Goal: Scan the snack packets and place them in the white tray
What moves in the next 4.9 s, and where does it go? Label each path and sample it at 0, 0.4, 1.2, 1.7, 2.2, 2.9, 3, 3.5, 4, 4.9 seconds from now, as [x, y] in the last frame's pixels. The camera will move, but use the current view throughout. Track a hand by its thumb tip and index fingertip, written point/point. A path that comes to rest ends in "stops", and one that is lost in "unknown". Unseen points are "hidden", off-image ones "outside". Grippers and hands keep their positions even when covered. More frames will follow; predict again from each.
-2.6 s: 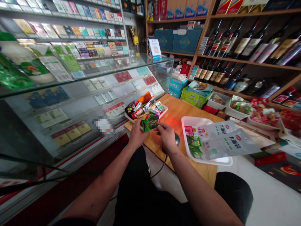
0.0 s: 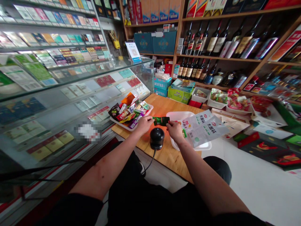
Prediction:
green and black snack packet: [161, 121] [160, 124] [160, 125] [162, 123] [168, 126] [174, 135] [174, 135] [172, 137] [168, 138] [168, 136]
left hand: [155, 120]/[154, 123] [154, 123]/[153, 126] [153, 125]/[153, 128] [155, 122]/[155, 124] [161, 123]/[160, 126] [168, 126]/[169, 126] [169, 126]/[170, 126] [163, 129]/[164, 128] [145, 131]/[146, 129] [156, 151]/[158, 149]
right hand: [167, 124]/[166, 126] [166, 126]/[165, 128] [166, 127]/[165, 128] [168, 126]/[167, 129] [173, 130]/[172, 133] [183, 136]/[181, 135] [184, 137]/[183, 135] [183, 138]/[182, 136] [176, 136]/[175, 133] [160, 149]/[165, 140]

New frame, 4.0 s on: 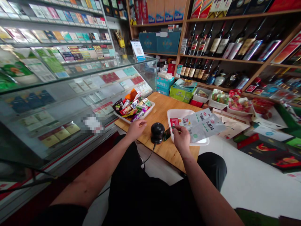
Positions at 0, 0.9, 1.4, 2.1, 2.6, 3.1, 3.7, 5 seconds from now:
green and black snack packet: [168, 133] [168, 132] [168, 132] [185, 133] [188, 137] [191, 137] stops
black plum snack pouch: [118, 105] [118, 105] [118, 105] [118, 105] [118, 105] [118, 105] [117, 105] [137, 107]
left hand: [146, 124]/[147, 123] [156, 143]/[158, 142] [156, 146]/[157, 143] [174, 144]/[174, 137] [164, 139]/[166, 136] [134, 121]/[133, 118] [117, 111]/[111, 108] [131, 98]/[133, 100]
right hand: [175, 129]/[175, 127] [159, 142]/[164, 135] [162, 142]/[165, 135] [180, 140]/[183, 134] [176, 139]/[176, 138] [158, 124]/[156, 123] [136, 112]/[135, 111] [143, 110]/[144, 113]

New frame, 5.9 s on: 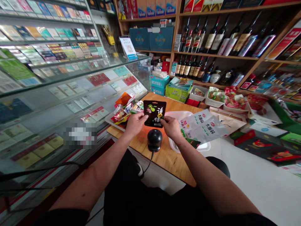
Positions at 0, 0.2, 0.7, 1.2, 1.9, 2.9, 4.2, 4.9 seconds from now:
black plum snack pouch: [154, 114] [155, 114] [153, 118] [154, 118] [177, 119] [191, 123] stops
left hand: [148, 116]/[144, 122] [148, 117]/[145, 122] [146, 120]/[145, 124] [147, 120]/[145, 123] [170, 116]/[171, 116] [191, 124]/[192, 123] [129, 156]/[126, 149] [119, 139]/[118, 139]
right hand: [162, 120]/[163, 125] [162, 120]/[163, 124] [161, 123]/[159, 126] [161, 123]/[160, 125] [180, 127]/[180, 129] [197, 128]/[199, 124] [209, 153]/[216, 155] [208, 154]/[217, 155]

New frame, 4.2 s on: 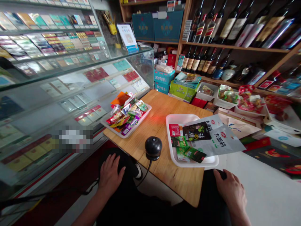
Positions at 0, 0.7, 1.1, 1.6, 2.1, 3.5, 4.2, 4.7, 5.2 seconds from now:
yellow snack packet: [121, 121] [121, 121] [121, 121] [121, 118] [138, 134] [162, 199] [163, 177] [160, 155] [162, 131]
left hand: [123, 166]/[121, 157] [113, 146]/[113, 145] [121, 128]/[119, 123] [115, 121]/[116, 120] [128, 131]/[128, 130] unknown
right hand: [216, 170]/[225, 171] [215, 171]/[225, 171] [215, 171]/[224, 171] [220, 173]/[226, 173] [209, 172]/[208, 168] [158, 216]/[156, 201] [171, 181]/[170, 186] [167, 164]/[169, 165] [165, 142]/[165, 141]

